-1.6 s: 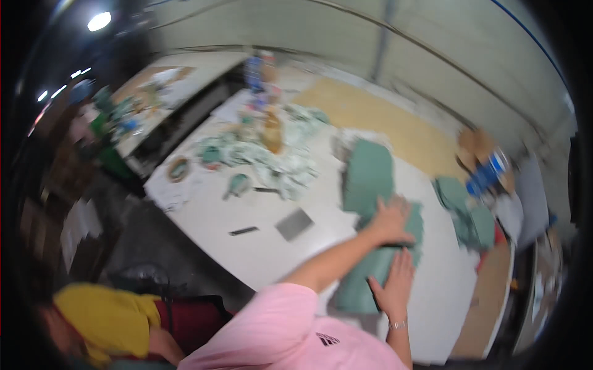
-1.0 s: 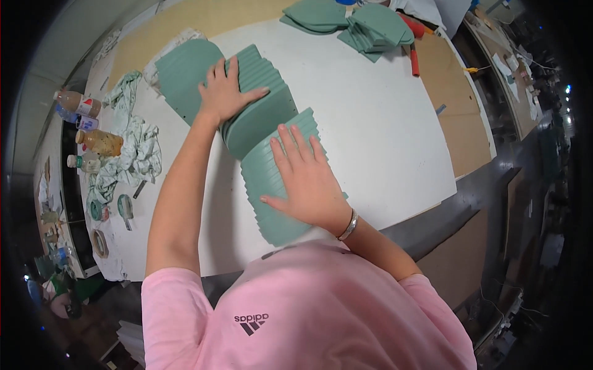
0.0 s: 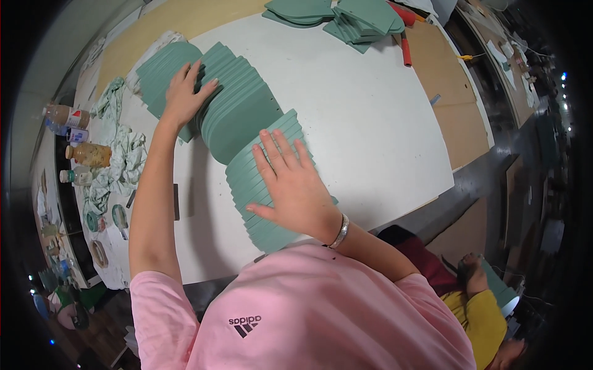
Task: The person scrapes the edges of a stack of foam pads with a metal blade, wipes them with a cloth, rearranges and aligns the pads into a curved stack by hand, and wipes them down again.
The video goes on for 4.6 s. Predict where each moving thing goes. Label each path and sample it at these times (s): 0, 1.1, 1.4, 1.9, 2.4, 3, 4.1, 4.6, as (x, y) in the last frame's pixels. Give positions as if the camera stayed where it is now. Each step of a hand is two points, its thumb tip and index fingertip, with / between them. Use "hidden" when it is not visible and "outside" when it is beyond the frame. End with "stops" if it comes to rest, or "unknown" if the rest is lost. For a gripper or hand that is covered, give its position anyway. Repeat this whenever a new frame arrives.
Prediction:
stack of green foam pads: (273, 199) (276, 200) (283, 198) (300, 204) (302, 212) (302, 219) (304, 182) (302, 183)
left hand: (216, 85)/(199, 61) (222, 174)/(217, 148) (217, 193)/(214, 167) (278, 253)/(247, 220) (286, 246)/(254, 219) (289, 242)/(262, 213) (297, 221)/(271, 172) (294, 221)/(269, 171)
right hand: (252, 205)/(261, 147) (305, 231)/(285, 182) (311, 223)/(286, 177) (323, 212)/(297, 174) (329, 214)/(308, 183) (324, 234)/(292, 206) (329, 214)/(332, 145) (327, 210)/(329, 142)

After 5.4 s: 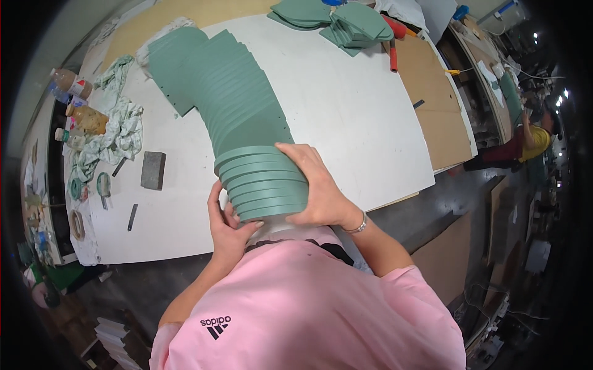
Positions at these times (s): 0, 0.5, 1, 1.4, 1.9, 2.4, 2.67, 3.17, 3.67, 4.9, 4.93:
stack of green foam pads: (262, 182) (260, 175) (261, 176) (261, 178) (256, 176) (274, 166) stops
stack of green foam pads: (239, 92) (239, 92) (239, 92) (234, 89) (232, 89) (221, 102) (212, 100) (229, 100) (230, 106) (235, 104) (237, 104)
left hand: (261, 223)/(225, 180) (259, 219)/(253, 210) (192, 120)/(196, 117) (190, 94)/(196, 94) (190, 93)/(201, 97) (184, 100)/(199, 101) (170, 115)/(176, 115) (181, 76)/(186, 80) (185, 84)/(196, 85) stops
right hand: (288, 212)/(282, 143) (263, 180)/(226, 156) (270, 192)/(228, 153) (271, 193)/(230, 164) (271, 196)/(234, 158) (218, 44)/(231, 41) (206, 47)/(216, 53) (225, 52)/(232, 54) (236, 55)/(239, 61) (316, 182)/(328, 127) (313, 196)/(327, 141)

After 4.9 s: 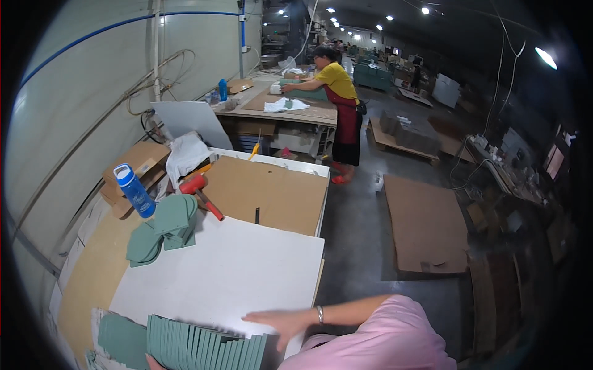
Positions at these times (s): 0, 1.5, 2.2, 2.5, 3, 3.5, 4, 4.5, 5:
stack of green foam pads: (241, 354) (251, 361) (241, 347) (254, 337) (244, 361) (248, 348) (250, 324) (253, 337) (256, 351)
stack of green foam pads: (181, 343) (188, 341) (191, 326) (193, 318) (185, 340) (193, 325) (197, 311) (192, 316) (190, 330)
left hand: (146, 354)/(152, 348) (159, 352)/(164, 349) (153, 332)/(166, 333) (156, 325)/(165, 323) (149, 345)/(155, 333) (168, 336)/(171, 330) (158, 335)/(164, 327) (156, 339)/(162, 329) (161, 347)/(167, 336)
right hand: (272, 347)/(239, 317) (278, 363)/(244, 338) (266, 344)/(238, 321) (278, 339)/(253, 312) (267, 357)/(227, 331) (275, 350)/(252, 330) (274, 324)/(260, 311) (244, 333)/(234, 322) (239, 336)/(228, 328)

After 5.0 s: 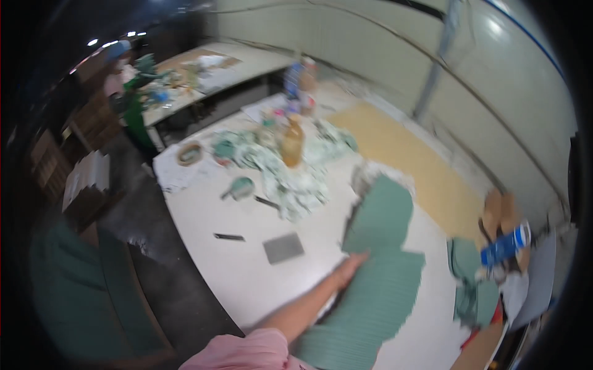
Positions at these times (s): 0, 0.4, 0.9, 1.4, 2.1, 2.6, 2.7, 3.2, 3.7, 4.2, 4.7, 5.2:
stack of green foam pads: (334, 351) (299, 347) (305, 340) (331, 345) (331, 345) (360, 350) (361, 350) (341, 343) (345, 346) stops
stack of green foam pads: (380, 291) (332, 270) (351, 279) (351, 274) (360, 283) (361, 283) (363, 283) (365, 280) (368, 277) (363, 275) (360, 281) (365, 289)
stack of green foam pads: (380, 215) (380, 215) (380, 215) (380, 215) (380, 215) (380, 215) (380, 215) (380, 215) (380, 215) (380, 215) (369, 212) (373, 227)
left hand: (369, 251)/(374, 256) (332, 215)/(338, 219) (398, 243)/(378, 236) (402, 241)/(382, 225) (406, 256)/(394, 244) (398, 259)/(391, 240) (398, 254)/(390, 240) (394, 248)/(387, 241) (394, 251)/(387, 244) (380, 214)/(380, 192) (385, 206)/(389, 172) (383, 236)/(398, 197)
right hand: (361, 346)/(368, 331) outside/(352, 335) outside/(361, 336) (334, 365)/(390, 350) (342, 360)/(379, 340) (382, 366)/(404, 342) (401, 357)/(412, 334) (373, 342)/(381, 326) (404, 316)/(412, 299) (387, 259)/(402, 243) (385, 266)/(401, 251) (395, 271)/(408, 254)

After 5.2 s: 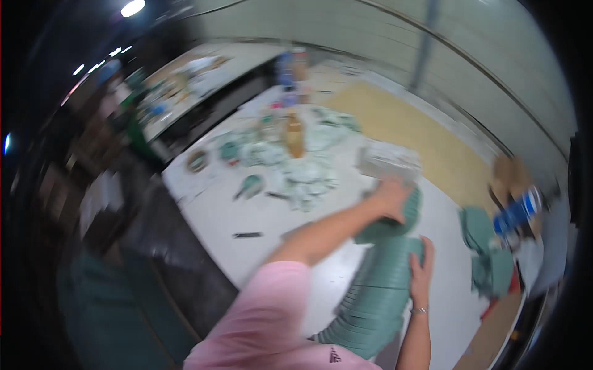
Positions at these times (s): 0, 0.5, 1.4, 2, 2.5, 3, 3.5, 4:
stack of green foam pads: (385, 276) (400, 273) (402, 273) (398, 273) (398, 277) (396, 278) (392, 281) (392, 281)
stack of green foam pads: (389, 215) (393, 210) (396, 195) (387, 190) (386, 192) (391, 196) (408, 204) (393, 192)
left hand: (399, 222)/(411, 184) (408, 225)/(415, 189) (386, 202)/(393, 173) (377, 201)/(388, 170) (373, 203)/(387, 170) (380, 207)/(392, 175) (406, 213)/(411, 170) (385, 200)/(379, 160)
right hand: (411, 257)/(423, 239) (422, 246)/(427, 231) (393, 239)/(407, 224) (390, 241)/(405, 225) (391, 243)/(405, 228) (387, 244)/(403, 231) (418, 229)/(424, 215) (403, 205)/(413, 182)

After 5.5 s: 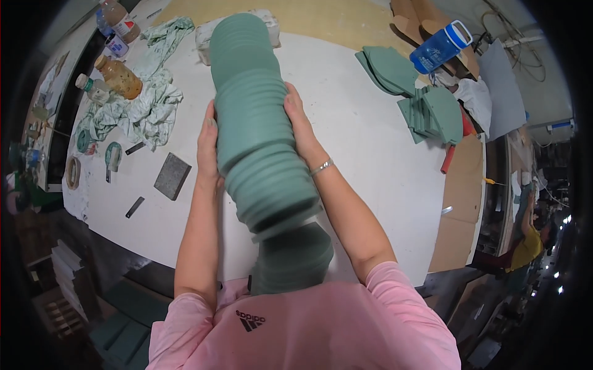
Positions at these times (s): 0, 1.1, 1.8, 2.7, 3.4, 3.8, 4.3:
stack of green foam pads: (292, 259) (285, 250) (281, 239) stops
stack of green foam pads: (262, 148) (267, 167) (264, 161) (261, 150) (256, 124) stops
left hand: (211, 117)/(218, 101) (262, 277)/(237, 232) (231, 188)/(232, 163) (222, 115)/(229, 106) (241, 89)/(225, 88) (229, 95)/(221, 89) (229, 95)/(224, 87)
right hand: (288, 94)/(284, 84) (300, 263)/(321, 211) (316, 172)/(308, 149) (280, 103)/(284, 95) (278, 113)/(286, 100) stops

